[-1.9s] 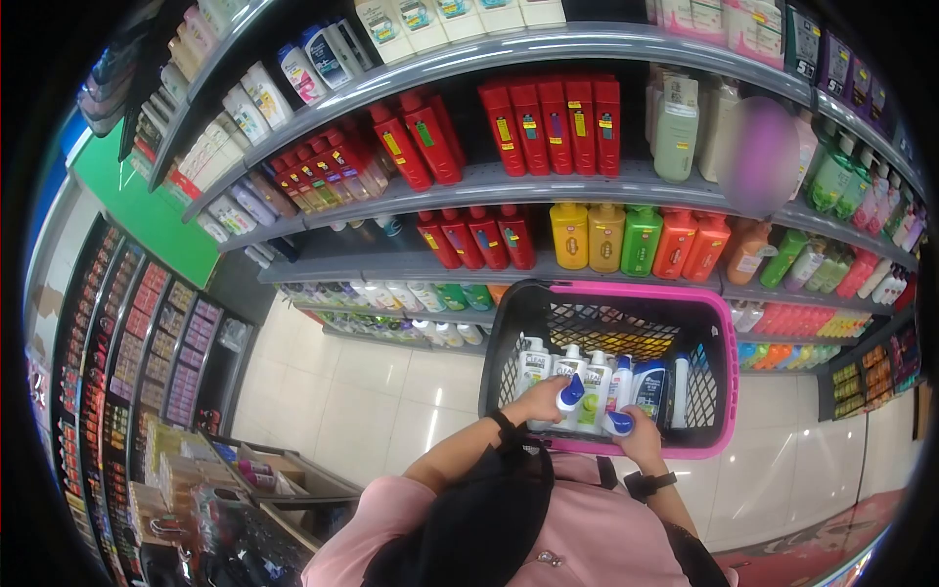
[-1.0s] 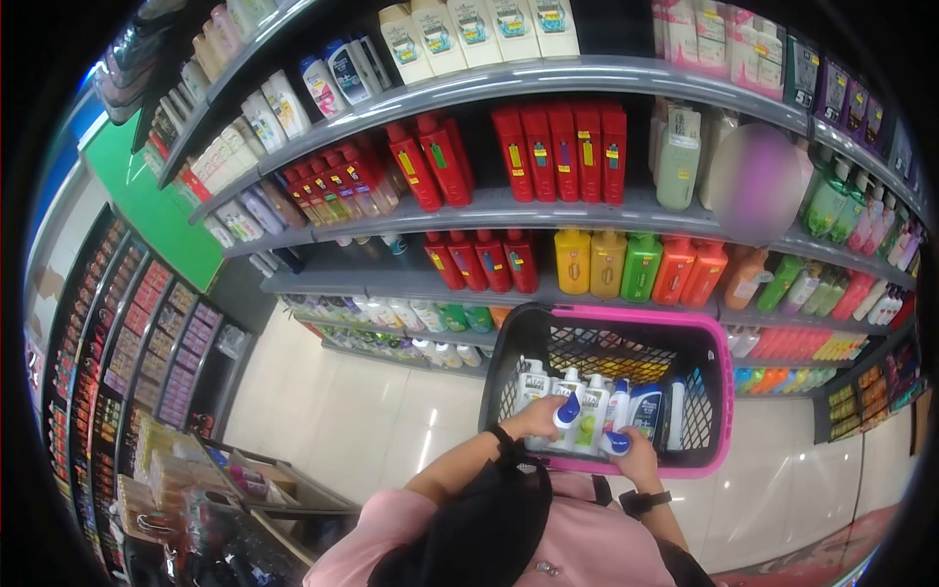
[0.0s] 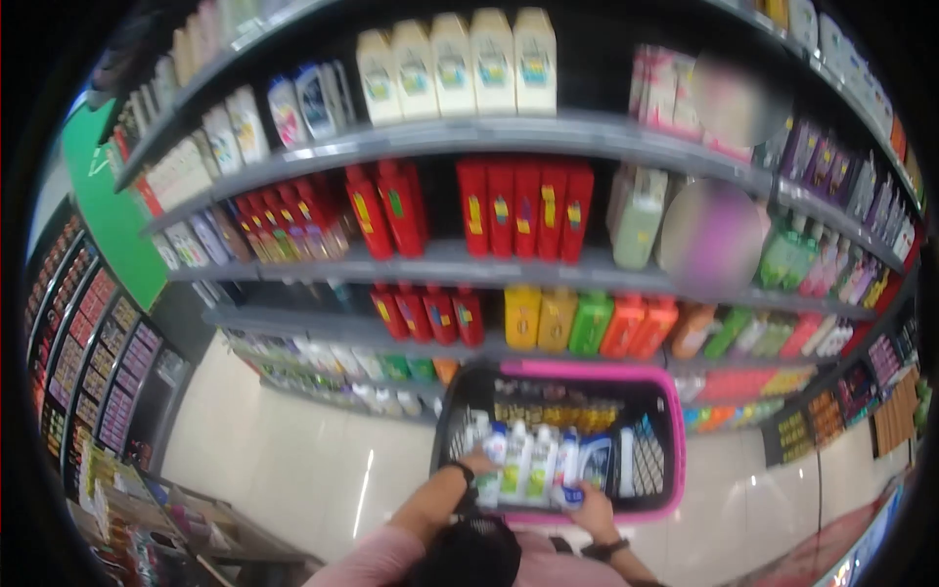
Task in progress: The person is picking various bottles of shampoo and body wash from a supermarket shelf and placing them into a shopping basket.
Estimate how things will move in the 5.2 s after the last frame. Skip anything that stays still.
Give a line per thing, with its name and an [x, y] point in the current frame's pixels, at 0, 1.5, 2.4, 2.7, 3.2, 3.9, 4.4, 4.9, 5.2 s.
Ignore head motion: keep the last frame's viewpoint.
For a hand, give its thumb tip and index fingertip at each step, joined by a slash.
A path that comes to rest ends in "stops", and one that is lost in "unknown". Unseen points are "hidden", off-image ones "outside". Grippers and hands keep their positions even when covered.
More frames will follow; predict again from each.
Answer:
white and green shampoo bottle with blue pump: [493, 455] [475, 448] stops
left hand: [507, 468]/[483, 441] [473, 506]/[469, 503] [307, 503]/[306, 494] [255, 521]/[252, 516] [249, 541]/[250, 542] [175, 442]/[175, 444] [165, 406]/[165, 407] [168, 389]/[169, 389] [163, 377]/[164, 378]
right hand: [564, 508]/[576, 485] [551, 476]/[561, 460] [332, 430]/[332, 422] [256, 447]/[255, 438] [236, 444]/[235, 437] [198, 388]/[199, 383] [195, 351]/[198, 348] [196, 306]/[204, 298] [192, 297]/[198, 290]

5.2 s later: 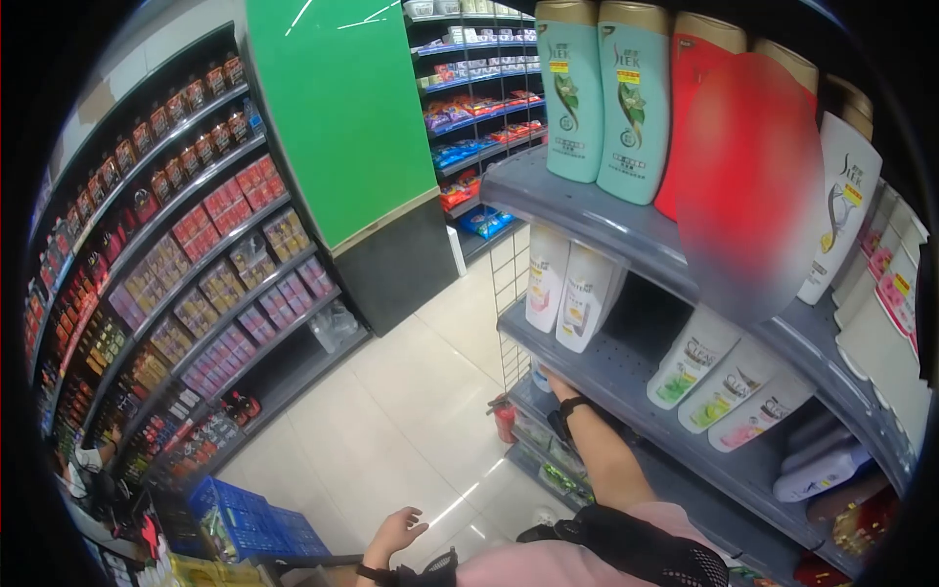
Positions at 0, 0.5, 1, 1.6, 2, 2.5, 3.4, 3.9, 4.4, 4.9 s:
white and light blue shampoo bottle with blue pump: [541, 379] [557, 399] [575, 424] [589, 463] [587, 498] [631, 575] hidden hidden hidden hidden
white gold-capped bottle with pink label: [546, 279] [546, 279] [546, 277] [479, 316] [446, 470] [544, 507] hidden hidden hidden hidden
left hand: [428, 528]/[419, 516] [488, 416]/[487, 404] [550, 302]/[526, 255] [529, 327]/[488, 292] [474, 492]/[460, 461] [547, 542]/[552, 511] unknown
right hand: [538, 357]/[553, 343] [537, 370]/[549, 355] [577, 437]/[586, 411] [583, 478]/[596, 451] [577, 512]/[598, 486] [612, 581]/[640, 563] unknown

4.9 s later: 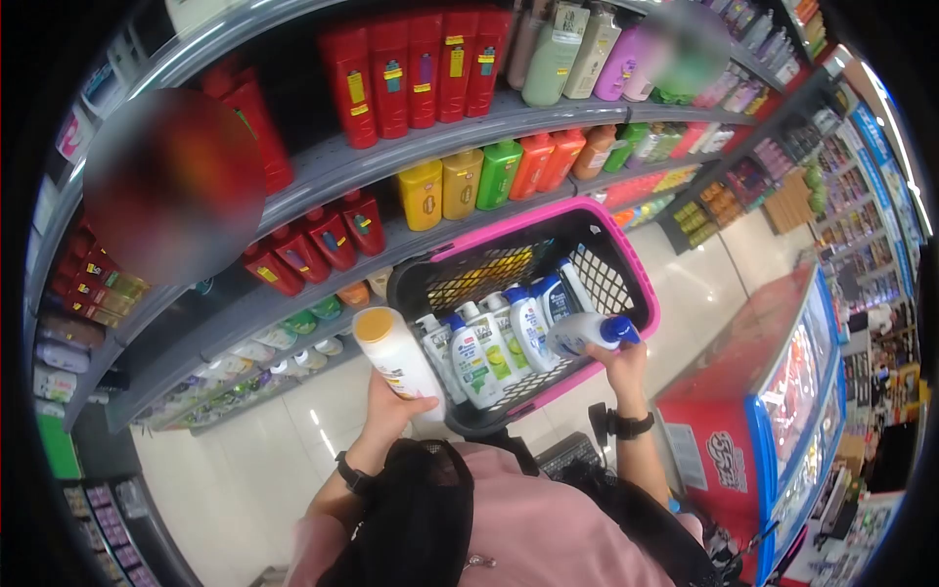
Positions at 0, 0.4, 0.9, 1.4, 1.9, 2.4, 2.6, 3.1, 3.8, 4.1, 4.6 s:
white and light blue shampoo bottle with blue pump: [588, 333] [594, 314] [568, 319] [567, 334] [498, 405] stops
white gold-capped bottle with pink label: [401, 364] [514, 341] [520, 341] [510, 353] stops
left hand: [436, 402]/[407, 352] [532, 359]/[519, 342] [537, 353]/[519, 358] [500, 403]/[485, 391] [328, 507]/[320, 493] outside outside [190, 549]/[191, 544] [109, 496]/[107, 492] unknown
right hand: [587, 344]/[604, 321] [578, 314]/[577, 286] [550, 313]/[552, 296] [561, 321]/[566, 305] [366, 441]/[359, 416] [258, 541]/[245, 523] [247, 545]/[236, 529] [173, 498]/[167, 485] [103, 480]/[100, 472] [75, 465]/[69, 456] unknown

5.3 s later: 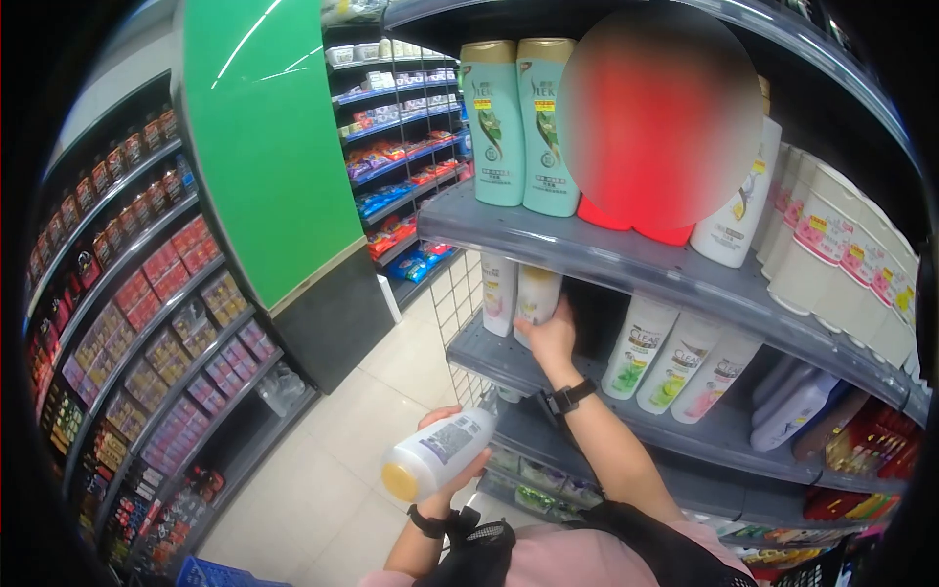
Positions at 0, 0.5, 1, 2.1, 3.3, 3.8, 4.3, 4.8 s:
white gold-capped bottle with purple label: [440, 451] [519, 464] [700, 486] hidden hidden hidden hidden hidden
white gold-capped shampoo bottle: [537, 295] [631, 466] [766, 540] hidden hidden hidden hidden hidden
left hand: [493, 450]/[451, 413] [552, 487]/[534, 444] [703, 519]/[708, 483] unknown
right hand: [519, 321]/[550, 296] [617, 472]/[626, 437] [746, 552]/[767, 532] unknown

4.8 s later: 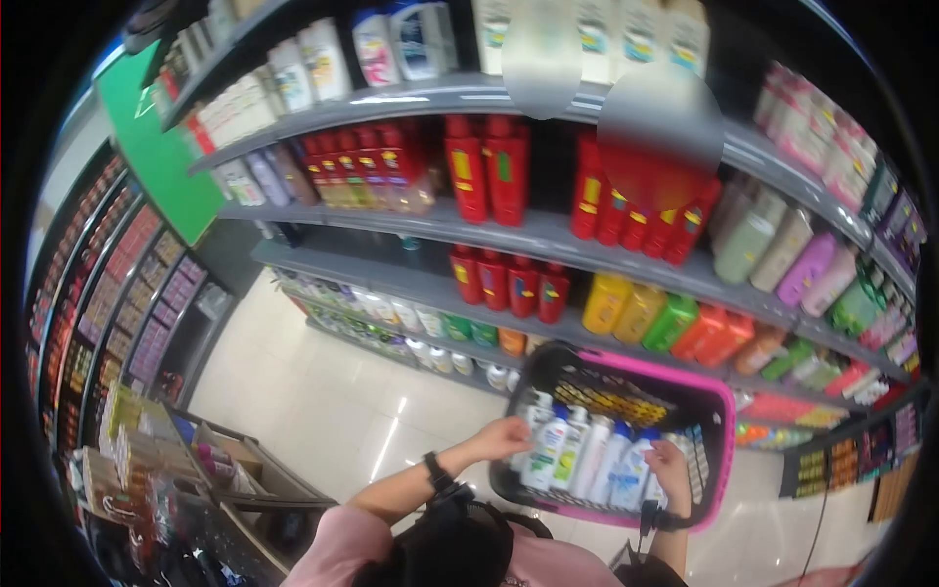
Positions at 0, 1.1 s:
left hand: [519, 449]/[516, 444] [263, 438]/[266, 441]
right hand: [647, 460]/[652, 449] [309, 373]/[312, 359]

